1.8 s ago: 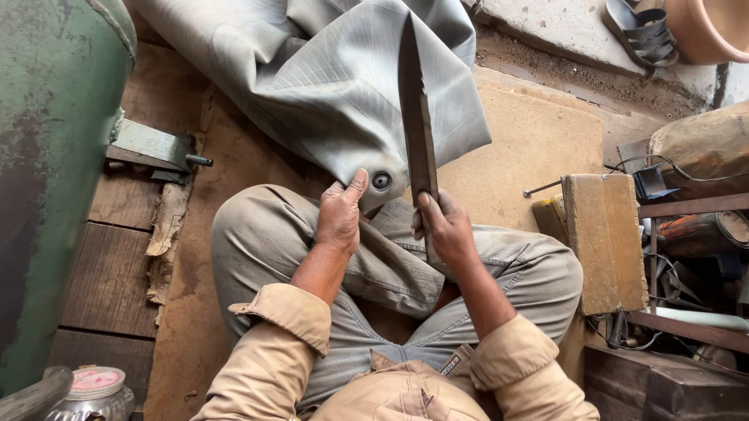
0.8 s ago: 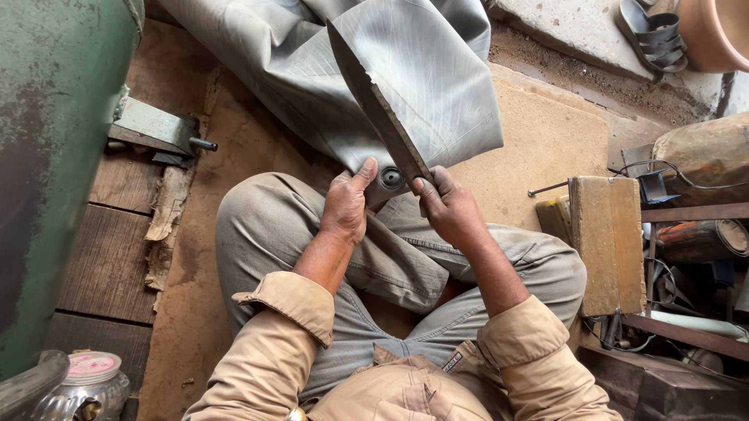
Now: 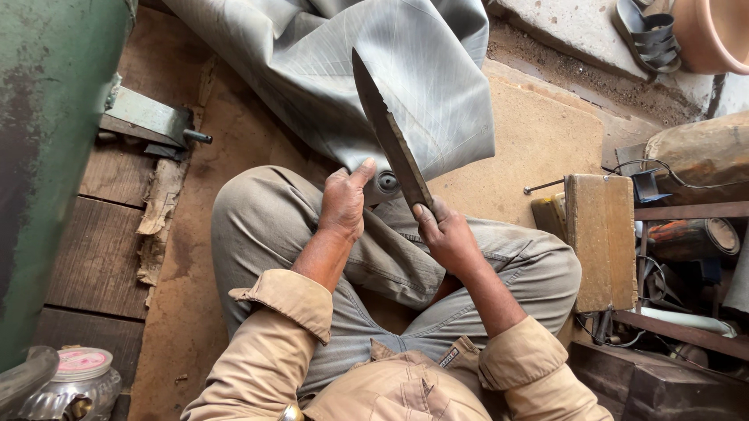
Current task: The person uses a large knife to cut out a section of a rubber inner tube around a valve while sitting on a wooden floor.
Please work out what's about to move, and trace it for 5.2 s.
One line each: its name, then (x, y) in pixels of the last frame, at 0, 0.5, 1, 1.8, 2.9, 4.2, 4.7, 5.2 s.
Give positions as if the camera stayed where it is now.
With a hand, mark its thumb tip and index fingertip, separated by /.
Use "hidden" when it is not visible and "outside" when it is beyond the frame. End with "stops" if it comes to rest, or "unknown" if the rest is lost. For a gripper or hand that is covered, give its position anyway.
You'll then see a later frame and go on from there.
large dark knife: (400, 159) (410, 190) (414, 198) (396, 141) (411, 204) (438, 127) (430, 144) (428, 156)
gray rubber inner tube: (348, 68) (348, 68) (347, 63) (347, 68) (351, 71) (342, 27) (337, 36) (327, 37)
left hand: (370, 161)/(375, 163) (367, 157)/(371, 160) (364, 150)/(369, 156) (368, 148)/(369, 162) (365, 151)/(370, 157) (393, 124)/(394, 144) (381, 140)/(393, 141) (383, 137)/(395, 140)
right hand: (416, 208)/(416, 214) (419, 239)/(423, 244) (418, 240)/(420, 253) (399, 186)/(401, 194) (410, 243)/(410, 248) (425, 160)/(419, 169) (426, 174)/(427, 188) (426, 186)/(426, 199)

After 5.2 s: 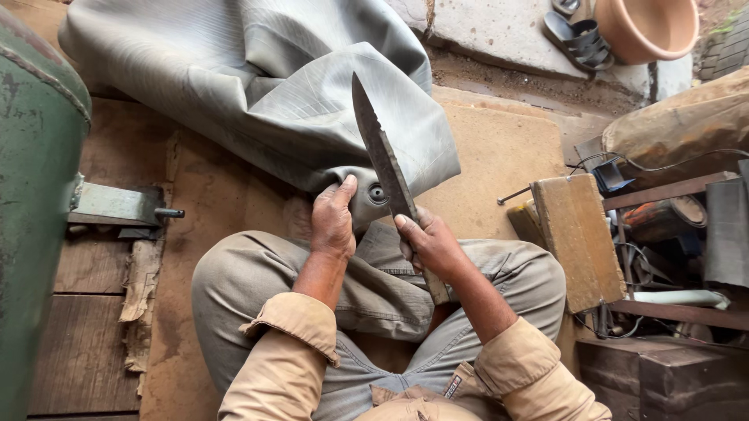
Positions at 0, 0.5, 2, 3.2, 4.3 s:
large dark knife: (396, 187) (401, 208) (387, 170) (399, 211) (383, 170)
right hand: (398, 216)/(402, 228) (402, 238)/(407, 250) (389, 201)/(390, 209) (402, 242)/(402, 252) (384, 199)/(385, 209)

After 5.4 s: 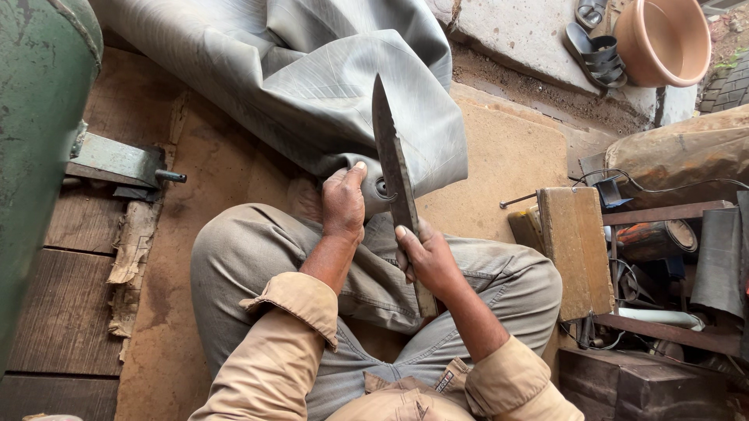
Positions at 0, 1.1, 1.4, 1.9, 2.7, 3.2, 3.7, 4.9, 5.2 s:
large dark knife: (400, 194) (407, 228) (403, 187) (415, 157) (398, 179) (401, 223) (405, 238) (406, 194) (399, 183)
left hand: (360, 159)/(372, 168) (359, 160)/(370, 173) (361, 160)/(373, 170) (360, 161)/(374, 169) (359, 163)/(363, 183) (358, 162)/(364, 180) (356, 160)/(361, 178) (356, 161)/(368, 167) (355, 157)/(366, 169)
right hand: (398, 228)/(397, 236) (404, 259)/(404, 270) (401, 216)/(398, 227) (407, 188)/(402, 197) (393, 212)/(393, 222) (397, 257)/(396, 262) (403, 270)/(404, 277) (400, 224)/(396, 234) (393, 215)/(392, 227)

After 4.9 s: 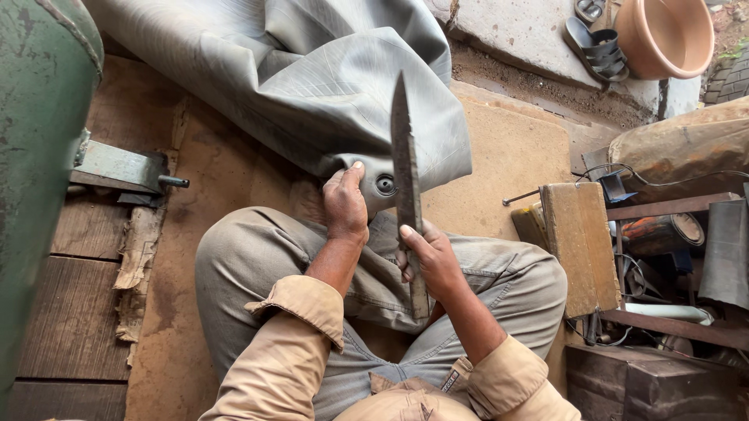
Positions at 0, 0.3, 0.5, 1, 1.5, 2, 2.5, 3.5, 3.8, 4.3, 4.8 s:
large dark knife: (407, 193) (401, 183) (400, 187) (400, 227) (406, 252) (400, 226) (387, 179) (398, 217) (387, 182) (368, 172) (386, 175)
left hand: (357, 161)/(368, 167) (356, 158)/(367, 169) (356, 159)/(366, 174) (355, 163)/(363, 177) (352, 159)/(358, 177) (348, 167)/(361, 178) (350, 166)/(360, 182) (351, 164)/(362, 184) (349, 162)/(361, 182) (348, 163)/(360, 175) (350, 160)/(365, 169)
right hand: (402, 224)/(398, 233) (395, 215)/(394, 226) (395, 219)/(394, 229) (399, 261)/(400, 268) (406, 284)/(408, 292) (402, 258)/(404, 266) (387, 216)/(385, 221) (395, 246)/(399, 256) (386, 212)/(384, 218) (380, 227)/(385, 227) (381, 224)/(389, 223)

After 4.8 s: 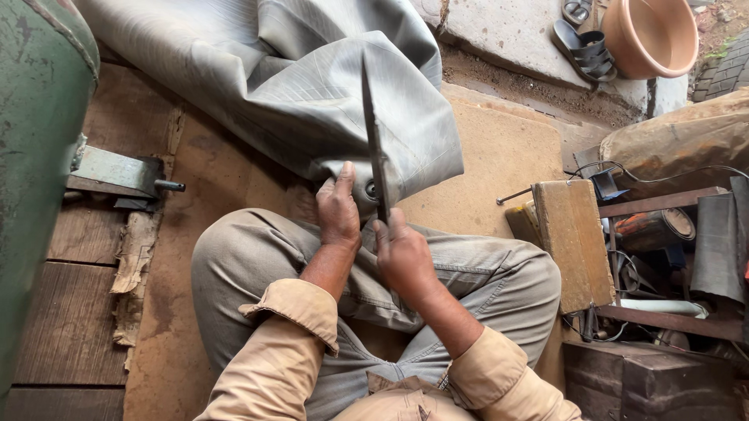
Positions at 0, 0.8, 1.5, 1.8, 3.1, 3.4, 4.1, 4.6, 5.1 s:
large dark knife: (379, 175) (388, 183) (398, 179) (394, 185) (392, 238) (393, 247) (392, 187) (390, 215) (391, 249)
left hand: (343, 161)/(359, 170) (364, 181)/(350, 209) (366, 190)/(374, 202) (361, 193)/(368, 202) (358, 189)/(363, 200) (361, 190)/(367, 200) (366, 193)/(372, 205) (363, 193)/(367, 198) (361, 192)/(364, 201)
right hand: (375, 224)/(383, 223) (385, 209)/(379, 217) (398, 212)/(390, 219) (393, 218)/(386, 225) (388, 269)/(385, 271) (390, 277)/(388, 283) (387, 220)/(384, 226) (384, 247)/(384, 253) (386, 278)/(385, 283)

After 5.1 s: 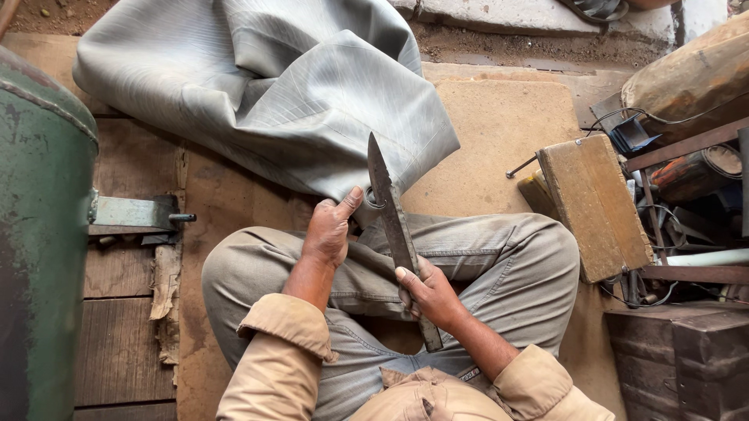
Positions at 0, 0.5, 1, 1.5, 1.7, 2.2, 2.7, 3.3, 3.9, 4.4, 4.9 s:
large dark knife: (399, 241) (390, 243) (392, 239) (383, 205) (378, 188) (380, 196) (386, 241) (378, 198) (386, 249) (384, 219) (375, 196)
left hand: (357, 190)/(364, 198) (340, 196)/(347, 210) (335, 192)/(346, 200) (340, 191)/(350, 200) (340, 190)/(351, 198) (341, 194)/(352, 202) (335, 189)/(343, 199) (340, 192)/(350, 203) (333, 192)/(342, 204) stops
right hand: (398, 270)/(398, 275) (393, 270)/(393, 276) (392, 269)/(392, 274) (385, 238)/(385, 243) (377, 220)/(376, 224) (378, 231)/(376, 233) (383, 272)/(383, 273) (377, 228)/(380, 235) (384, 279)/(383, 279) (381, 246)/(383, 252) (368, 225)/(368, 229)

